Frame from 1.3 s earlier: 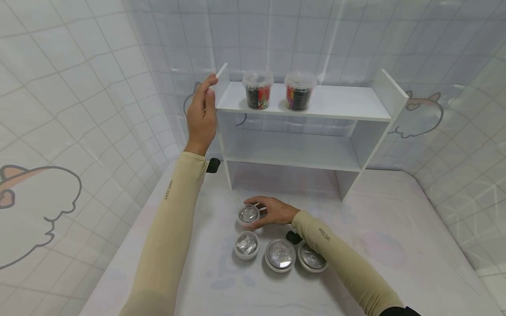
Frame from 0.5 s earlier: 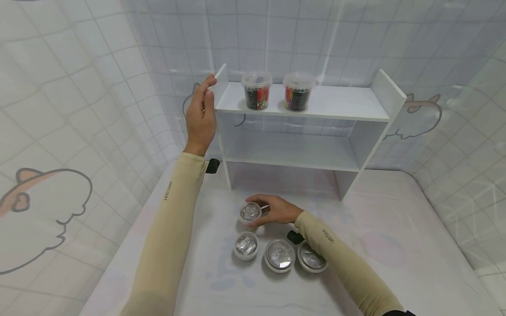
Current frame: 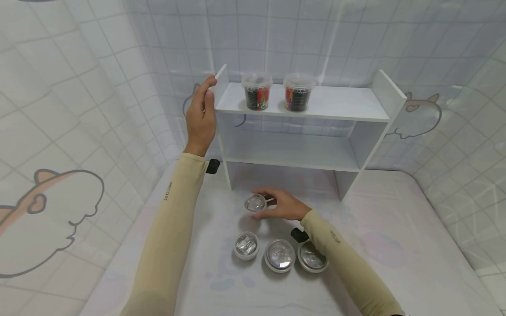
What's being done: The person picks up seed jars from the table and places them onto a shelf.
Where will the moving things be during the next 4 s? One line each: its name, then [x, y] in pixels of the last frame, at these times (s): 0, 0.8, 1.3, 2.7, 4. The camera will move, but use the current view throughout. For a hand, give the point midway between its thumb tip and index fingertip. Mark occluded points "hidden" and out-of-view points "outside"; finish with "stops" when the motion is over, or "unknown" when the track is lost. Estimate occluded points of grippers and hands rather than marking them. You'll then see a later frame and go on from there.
clear seed jar with red and black label: [255, 205] [265, 196] [269, 193] [291, 165] [315, 133]
right hand: [246, 206] [257, 196] [262, 192] [286, 161] [312, 124]

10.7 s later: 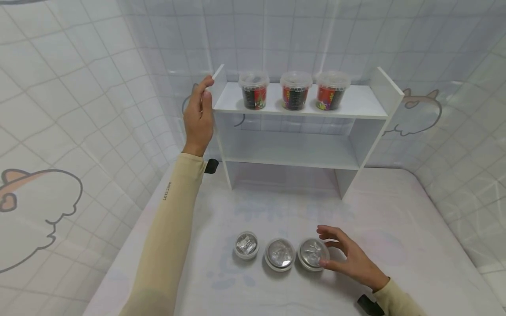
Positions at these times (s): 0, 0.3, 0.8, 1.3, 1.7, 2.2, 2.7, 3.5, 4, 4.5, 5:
beige seed jar with foil lid: [313, 254] [312, 254] [312, 254] [313, 254] [313, 254] [313, 252] [314, 248] [309, 238] [301, 225] [294, 208] [285, 202]
right hand: [314, 246] [308, 252] [309, 254] [309, 255] [309, 255] [310, 252] [311, 247] [306, 236] [298, 224] [292, 207] [283, 202]

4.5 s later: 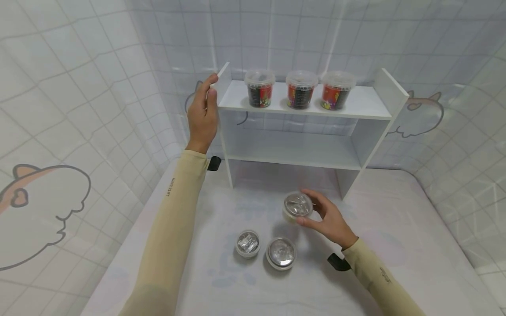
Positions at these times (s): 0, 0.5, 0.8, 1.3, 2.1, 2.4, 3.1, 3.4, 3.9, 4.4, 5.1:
beige seed jar with foil lid: [298, 206] [289, 200] [285, 198] [279, 190] [268, 175] [265, 167] [262, 153] [263, 148] [257, 139] stops
right hand: [294, 206] [286, 200] [282, 197] [276, 189] [265, 172] [262, 164] [258, 148] [259, 142] [253, 132] stops

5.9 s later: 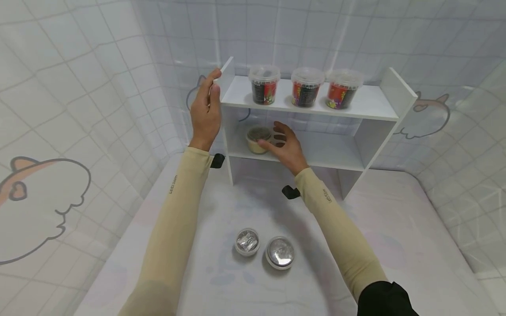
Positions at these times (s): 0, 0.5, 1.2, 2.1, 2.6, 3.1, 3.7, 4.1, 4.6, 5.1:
right hand: [261, 131] [266, 136] [268, 151] [272, 174] [275, 192] [277, 208] [279, 223] [278, 235] [276, 242] [273, 247]

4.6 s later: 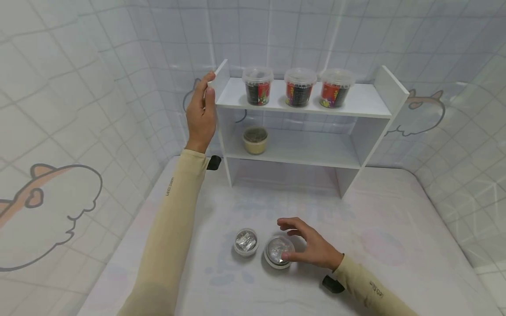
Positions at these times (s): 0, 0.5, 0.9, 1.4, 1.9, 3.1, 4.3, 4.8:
beige seed jar with foil lid: [279, 252] [279, 252] [278, 252] [279, 252] [278, 252] [279, 241] [291, 206] [291, 194]
right hand: [273, 241] [271, 247] [270, 252] [271, 253] [272, 253] [272, 241] [286, 204] [288, 192]

